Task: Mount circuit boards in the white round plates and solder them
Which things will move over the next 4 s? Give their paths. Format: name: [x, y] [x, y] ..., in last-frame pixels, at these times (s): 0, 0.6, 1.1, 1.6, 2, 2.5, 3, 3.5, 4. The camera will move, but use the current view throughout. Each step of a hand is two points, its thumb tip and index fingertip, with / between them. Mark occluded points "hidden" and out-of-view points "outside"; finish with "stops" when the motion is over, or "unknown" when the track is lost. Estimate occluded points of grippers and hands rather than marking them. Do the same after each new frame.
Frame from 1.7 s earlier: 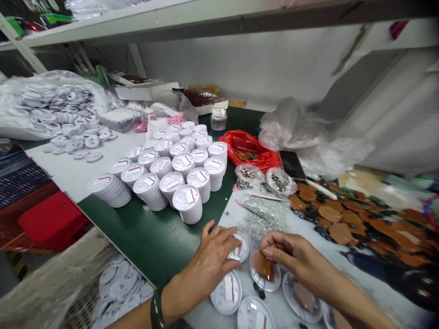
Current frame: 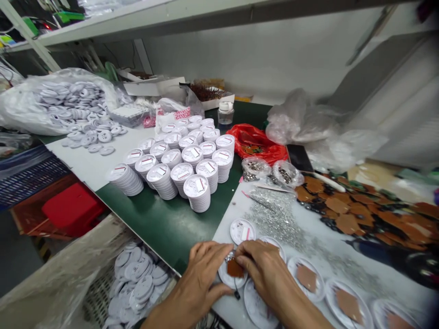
left hand: [230, 288]/[236, 247] [233, 291]/[236, 250] [233, 290]/[235, 250] [231, 288]/[237, 265] [233, 252]/[242, 226] [244, 245]/[244, 224] [242, 248]/[245, 215] [243, 248]/[245, 216] [246, 248]/[246, 216]
right hand: [241, 256]/[240, 267] [240, 255]/[240, 268] [241, 253]/[239, 262] [252, 241]/[244, 241] [248, 226]/[247, 236] [253, 230]/[251, 235] [247, 231]/[249, 234] [250, 228]/[248, 233] [250, 227]/[249, 233]

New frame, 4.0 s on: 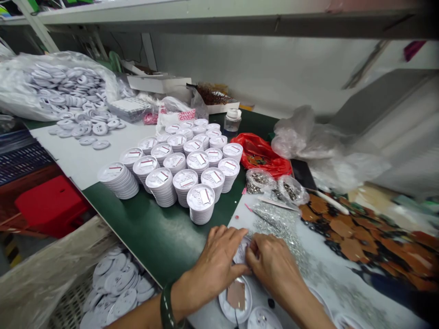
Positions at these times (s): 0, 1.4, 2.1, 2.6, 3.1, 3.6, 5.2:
left hand: [249, 270]/[251, 234] [248, 272]/[254, 252] [251, 270]/[251, 246] [250, 267]/[251, 247] [246, 260]/[250, 248] [252, 275]/[253, 250] [240, 256]/[249, 237]
right hand: [253, 246]/[251, 252] [257, 254]/[256, 262] [256, 250]/[253, 256] [255, 249]/[253, 253] [255, 248]/[252, 249] [275, 269]/[263, 259] [398, 264]/[394, 262]

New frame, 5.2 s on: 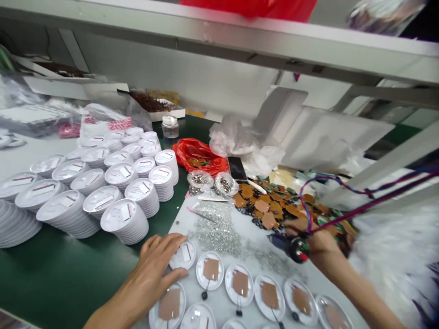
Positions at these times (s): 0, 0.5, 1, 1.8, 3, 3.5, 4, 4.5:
left hand: [181, 263]/[187, 240] outside/[201, 300] outside/[207, 309] outside/[205, 318] outside outside outside/[199, 328] outside

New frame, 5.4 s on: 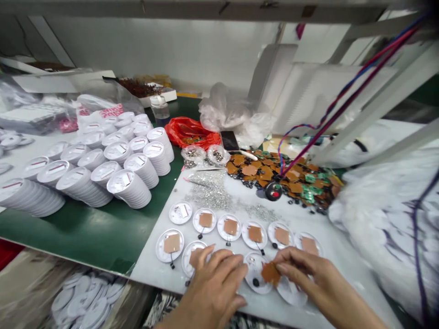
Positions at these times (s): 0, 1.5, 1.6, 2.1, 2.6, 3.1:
brown circuit board with wired black part: [270, 272] [261, 271] [265, 274] [293, 297] [260, 274] [258, 270]
left hand: [246, 296]/[249, 267] [242, 278]/[259, 259] [242, 276]/[258, 260] [256, 288]/[264, 273] [250, 277]/[259, 260] [255, 277]/[263, 268]
right hand: [277, 261]/[276, 272] [270, 257]/[270, 271] [272, 259]/[275, 274] [295, 275]/[302, 295] [269, 259]/[267, 271] [265, 256]/[259, 266]

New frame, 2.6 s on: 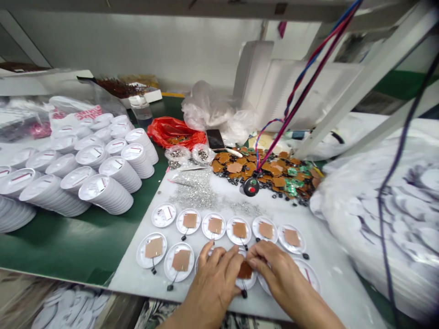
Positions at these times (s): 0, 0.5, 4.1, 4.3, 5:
brown circuit board with wired black part: hidden hidden [311, 314] [288, 286] [277, 280]
left hand: [235, 274]/[243, 257] [239, 274]/[247, 263] [268, 289]/[271, 255] [268, 285]/[278, 258] [260, 284]/[276, 259]
right hand: [252, 254]/[250, 266] [249, 251]/[244, 262] [318, 295]/[306, 293] [296, 273]/[288, 278] [290, 267]/[279, 274]

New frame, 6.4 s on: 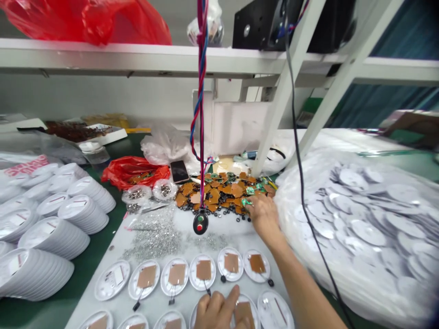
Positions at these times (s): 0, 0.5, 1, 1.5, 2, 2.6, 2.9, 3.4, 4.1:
brown circuit board with wired black part: hidden hidden hidden hidden [265, 324] [289, 315] [276, 312] stops
right hand: [246, 205]/[249, 199] [248, 211]/[249, 203] [239, 212]/[242, 203] [260, 209]/[259, 202] outside/[282, 313] [298, 304]/[294, 317] [284, 297]/[280, 306] [287, 298]/[287, 313] [286, 297]/[283, 308]

